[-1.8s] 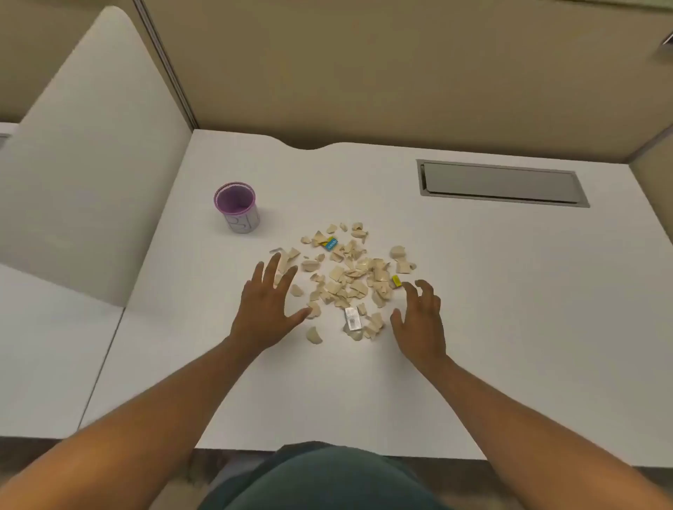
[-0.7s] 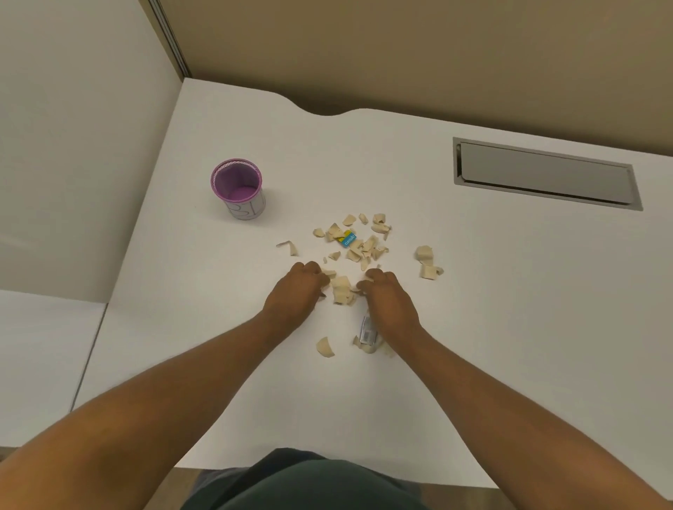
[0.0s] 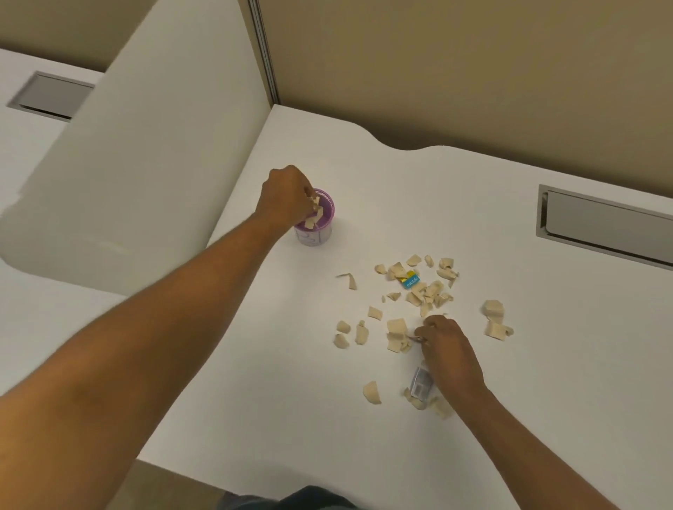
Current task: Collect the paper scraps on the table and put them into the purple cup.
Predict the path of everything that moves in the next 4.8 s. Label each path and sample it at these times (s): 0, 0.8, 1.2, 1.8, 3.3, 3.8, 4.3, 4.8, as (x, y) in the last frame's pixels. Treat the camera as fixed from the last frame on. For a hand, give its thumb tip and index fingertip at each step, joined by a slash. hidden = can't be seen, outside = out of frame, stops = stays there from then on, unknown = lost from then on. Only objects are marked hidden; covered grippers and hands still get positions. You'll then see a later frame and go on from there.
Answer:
blue and yellow wrapper: (409, 280) (409, 280) (409, 280) (409, 280) (402, 306) (389, 323) stops
left hand: (311, 209)/(308, 198) (329, 313)/(321, 275) (330, 327)/(327, 275) (331, 327)/(328, 274) (378, 330)/(394, 301) (364, 329)/(374, 302) (371, 363)/(366, 299) (369, 363)/(374, 336)
right hand: (428, 343)/(417, 330) (397, 288)/(390, 283) (316, 213)/(308, 205) (351, 199)/(347, 188) (409, 343)/(398, 327) (415, 331)/(408, 325) (377, 360)/(381, 334) (415, 387)/(396, 340)

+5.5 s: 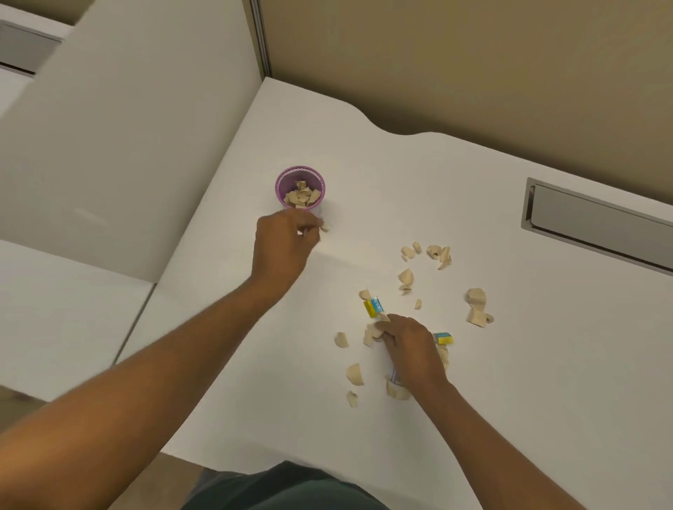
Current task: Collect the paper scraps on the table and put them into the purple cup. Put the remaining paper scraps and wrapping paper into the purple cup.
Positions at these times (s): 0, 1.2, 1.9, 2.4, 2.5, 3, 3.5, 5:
blue and yellow wrapper: (374, 307) (374, 307) (379, 307) (379, 322) stops
left hand: (311, 230)/(321, 224) (303, 304)/(314, 295) (372, 339)/(383, 301) (356, 416)/(358, 335) (360, 405)/(365, 334) (366, 373)/(384, 335) (359, 341)/(365, 339) (317, 329)/(321, 295)
right hand: (392, 336)/(379, 341) (311, 193)/(293, 190) (412, 315)/(403, 298) (421, 415)/(442, 354) (415, 398)/(430, 340) (415, 363)/(399, 330) (418, 360)/(409, 357) (299, 197)/(297, 194)

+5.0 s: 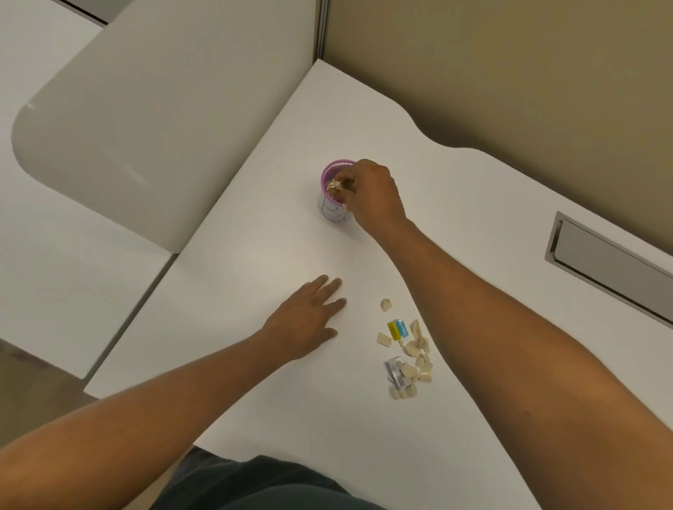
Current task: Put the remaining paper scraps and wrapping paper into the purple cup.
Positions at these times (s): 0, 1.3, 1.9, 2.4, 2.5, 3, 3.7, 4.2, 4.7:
left hand: (337, 327)/(344, 294) (380, 377)/(388, 337) (372, 335)/(372, 334) (354, 184)/(358, 181) (354, 195)/(357, 189) (360, 319)/(361, 296) (353, 358)/(360, 303) (354, 360)/(360, 303) (373, 350)/(408, 314)
right hand: (345, 192)/(342, 188) (422, 380)/(414, 347) (426, 385)/(415, 373) (426, 387)/(417, 381) (429, 385)/(418, 379) (403, 263)/(399, 253) (351, 195)/(344, 194) (492, 285)/(483, 277) (435, 372)/(439, 342)

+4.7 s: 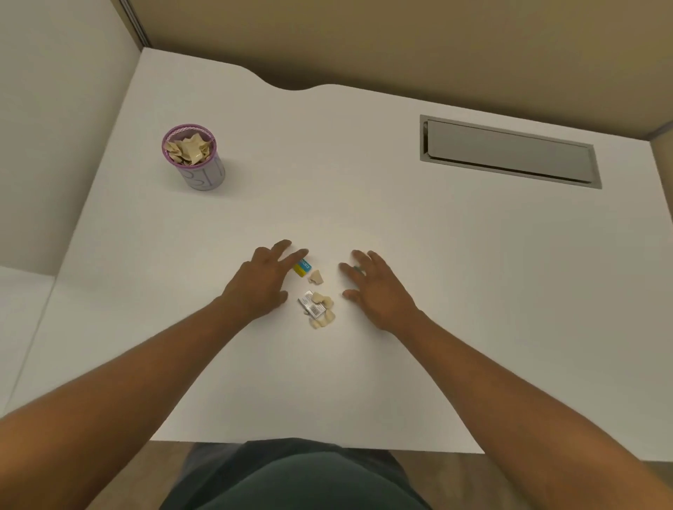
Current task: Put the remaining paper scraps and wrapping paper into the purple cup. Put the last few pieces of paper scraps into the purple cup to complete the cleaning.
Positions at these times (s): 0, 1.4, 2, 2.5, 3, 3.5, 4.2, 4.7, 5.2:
blue and yellow wrapper: hidden hidden (191, 131) (193, 136) (196, 141) (198, 146) (198, 146) (198, 146) hidden
white printed wrapper: (311, 305) (311, 305) (311, 305) (311, 305) (311, 305) (311, 305) (316, 302) (223, 168) (180, 143)
left hand: (281, 292)/(301, 248) (194, 154)/(199, 149) (244, 306)/(225, 251) (249, 305)/(229, 249) (249, 306)/(228, 250) (244, 304)/(225, 249) (247, 306)/(224, 250) stops
right hand: (347, 291)/(345, 265) (357, 299)/(345, 300) (197, 136)/(183, 129) (194, 138)/(190, 122) (194, 148)/(196, 142) (342, 247)/(340, 238) (323, 317)/(308, 306) (220, 178)/(216, 147) (199, 153)/(198, 155)

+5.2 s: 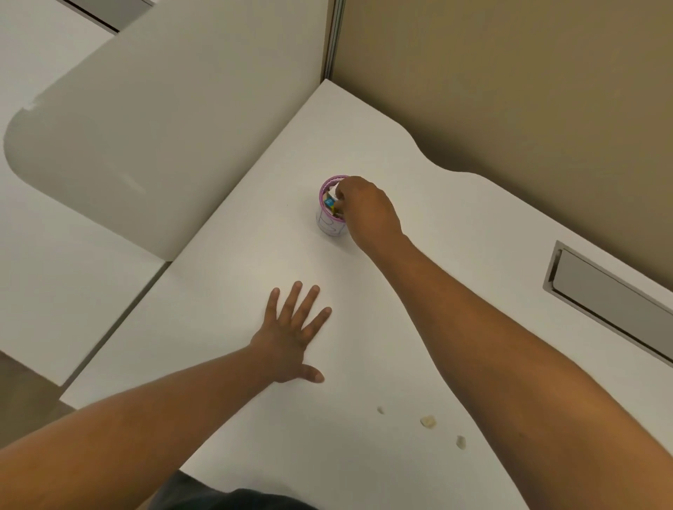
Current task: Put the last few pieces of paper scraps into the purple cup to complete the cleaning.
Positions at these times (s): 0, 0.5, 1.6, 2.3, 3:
left hand: (327, 371)/(326, 304) (327, 373)/(325, 303) (386, 421)/(386, 414) (336, 208)/(351, 202) (335, 279)/(335, 275)
right hand: (347, 207)/(347, 209) (375, 192)/(370, 200) (426, 431)/(430, 406) (429, 442)/(423, 451) (394, 304)/(388, 294)

